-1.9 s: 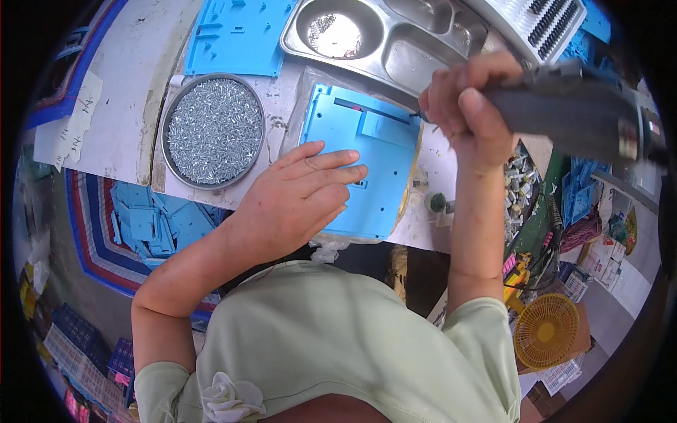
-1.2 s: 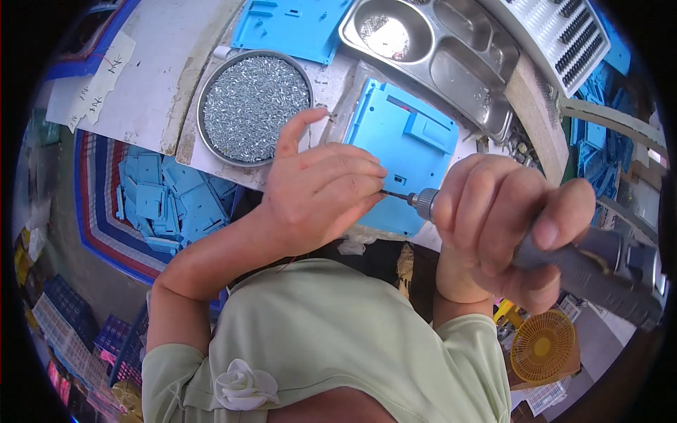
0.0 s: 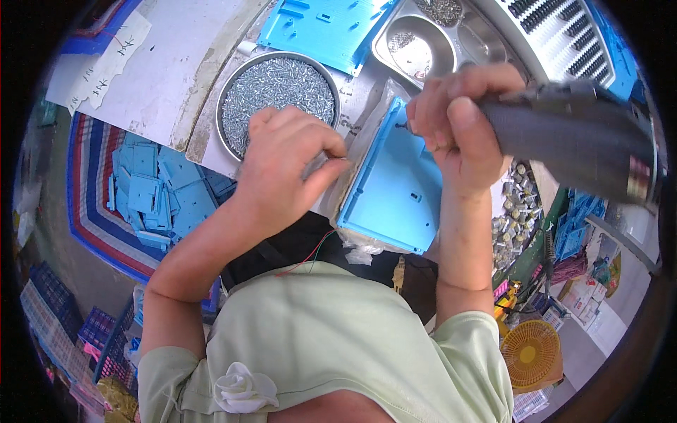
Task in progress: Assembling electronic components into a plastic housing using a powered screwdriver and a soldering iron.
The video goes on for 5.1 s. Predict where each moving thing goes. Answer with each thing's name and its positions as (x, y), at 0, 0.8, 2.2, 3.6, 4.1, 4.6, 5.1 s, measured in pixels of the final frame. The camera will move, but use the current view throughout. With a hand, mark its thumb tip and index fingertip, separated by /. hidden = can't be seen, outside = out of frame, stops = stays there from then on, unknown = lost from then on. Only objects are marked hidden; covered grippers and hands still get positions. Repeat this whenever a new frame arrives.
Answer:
grey powered screwdriver: (550, 132) (521, 283) (540, 294) (535, 347) (546, 314) (541, 323) (567, 277)
left hand: (332, 162)/(334, 154) (288, 121)/(284, 101) (294, 100)/(283, 96) (375, 197)/(412, 194) (386, 213)/(406, 197) (388, 213)/(422, 181) (406, 188)/(447, 158)
right hand: (459, 110)/(465, 92) (475, 269)/(475, 198) (525, 287)/(521, 226) (519, 353)/(544, 302) (464, 295)/(479, 262) (457, 307)/(465, 266) (534, 245)/(548, 207)

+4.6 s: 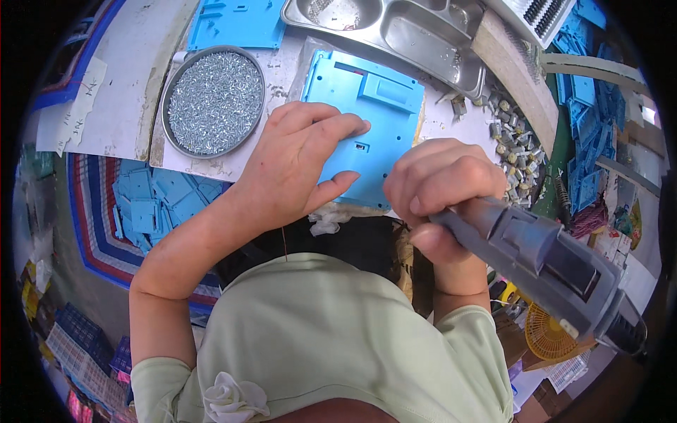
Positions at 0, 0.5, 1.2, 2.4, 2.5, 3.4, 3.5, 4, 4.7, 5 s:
grey powered screwdriver: (524, 254) (578, 200) (568, 258) (636, 130) (645, 133) hidden hidden hidden hidden hidden
open blue housing with circuit board: hidden hidden hidden hidden hidden hidden (297, 53) (355, 132) (350, 127) (354, 125)
left hand: (343, 173)/(364, 125) (357, 141)/(388, 94) (368, 141)/(397, 95) unknown
right hand: (411, 260)/(420, 205) (520, 164)/(523, 109) (506, 218)/(500, 183) (566, 120)/(558, 85) (569, 130)/(558, 91) (500, 111)/(502, 107) (417, 77)/(360, 73) (406, 136)/(416, 102) (379, 139)/(372, 121) (352, 229)/(346, 204)

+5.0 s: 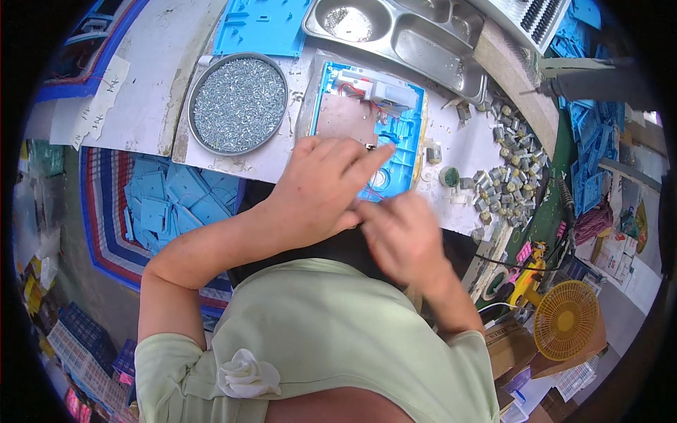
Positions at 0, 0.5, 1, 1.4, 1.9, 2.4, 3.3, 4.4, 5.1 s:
small round black speaker: hidden hidden hidden hidden hidden (399, 167) (378, 178) stops
left hand: (360, 202)/(380, 166) (295, 189)/(292, 185) (304, 207)/(310, 192) (304, 211)/(309, 197) (304, 215)/(309, 200) (302, 204)/(306, 190) (296, 207)/(308, 188) outside outside
right hand: (365, 226)/(360, 201) (351, 197)/(345, 168) (329, 216)/(329, 189) outside outside (413, 175)/(413, 160) (454, 119)/(451, 106) (489, 136)/(491, 124) (470, 139)/(472, 118)

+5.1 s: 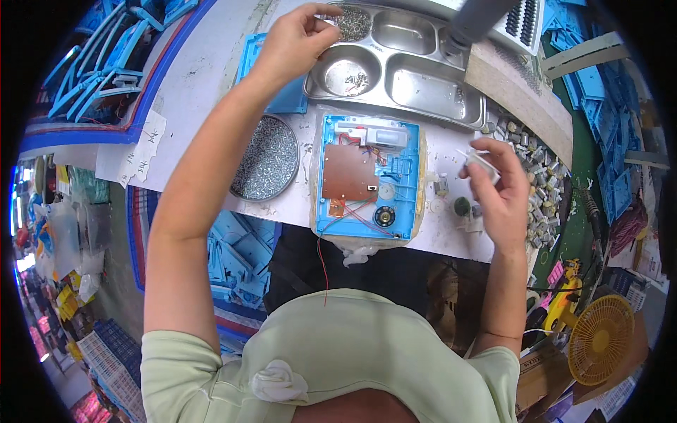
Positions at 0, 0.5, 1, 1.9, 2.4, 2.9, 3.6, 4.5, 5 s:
white plastic latch: (479, 164) (442, 116) hidden hidden (415, 237) (443, 247) (419, 198) (400, 191) (399, 191)
small metal spring: hidden hidden hidden hidden (384, 220) (412, 251) (396, 193) hidden hidden
left hand: (339, 35)/(339, 27) (407, 89)/(400, 97) (413, 84)/(394, 106) (411, 80)/(400, 112) (385, 247)/(380, 249) (391, 195)/(390, 184) (376, 178)/(374, 168) (380, 185)/(381, 178) (375, 182)/(374, 178)
right hand: (472, 167)/(471, 146) (416, 106)/(413, 110) (416, 98)/(421, 90) (416, 89)/(430, 82) (383, 226)/(384, 210) (441, 269)/(443, 238) (430, 212)/(430, 192) (412, 202)/(410, 184) (414, 204)/(412, 189)

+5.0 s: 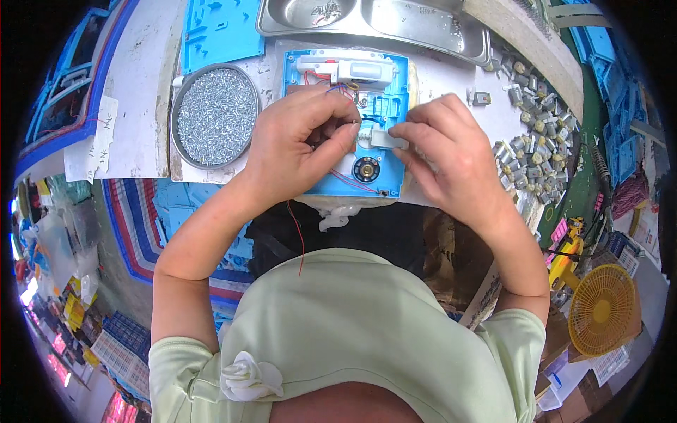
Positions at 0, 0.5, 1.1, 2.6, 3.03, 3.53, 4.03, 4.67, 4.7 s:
small silver motor: (479, 98) (479, 98) (482, 99) (547, 160) (476, 156) (484, 153) (389, 182) (380, 184) (383, 182)
left hand: (354, 129)/(351, 124) (354, 135)/(352, 128) (353, 149)/(370, 132) outside (515, 81)/(515, 70) (371, 176)/(383, 166) (344, 173)/(363, 162) (362, 175)/(372, 158) (361, 173)/(368, 156)
right hand: (404, 153)/(401, 135) (402, 153)/(395, 135) (481, 104)/(484, 86) (523, 175)/(541, 138) (479, 165)/(471, 139) (474, 167)/(471, 133) (386, 204)/(386, 145) (378, 187)/(389, 156) (378, 187)/(390, 150)

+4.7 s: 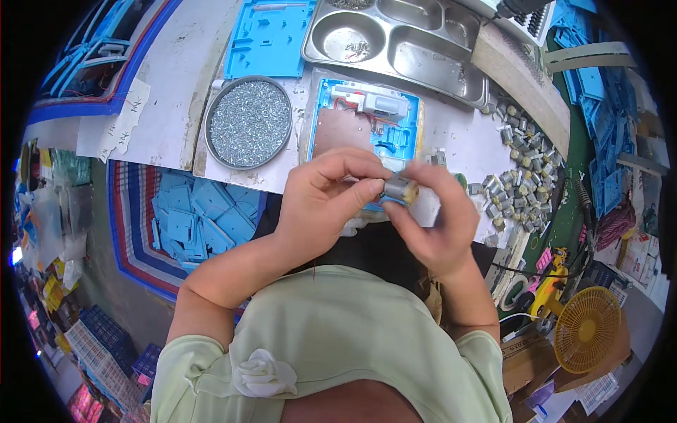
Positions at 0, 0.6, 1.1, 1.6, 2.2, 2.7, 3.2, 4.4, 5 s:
small silver motor: (399, 189) (395, 190) (390, 198) (441, 151) (400, 137) hidden hidden (397, 137) (397, 137)
left hand: (377, 186)/(384, 172) (372, 191)/(378, 159) (369, 200)/(372, 187) (349, 143)/(353, 113) (340, 139)/(348, 129) (341, 140)/(345, 131) (344, 132)/(347, 109) (384, 135)/(391, 124) (387, 137)/(390, 127)
right hand: (389, 200)/(405, 165) (397, 201)/(405, 186) (395, 210)/(400, 196) (434, 164)/(447, 144) (403, 148)/(409, 131) (377, 133)/(371, 115) (382, 134)/(382, 124) (405, 136)/(409, 128) (582, 239)/(581, 237)

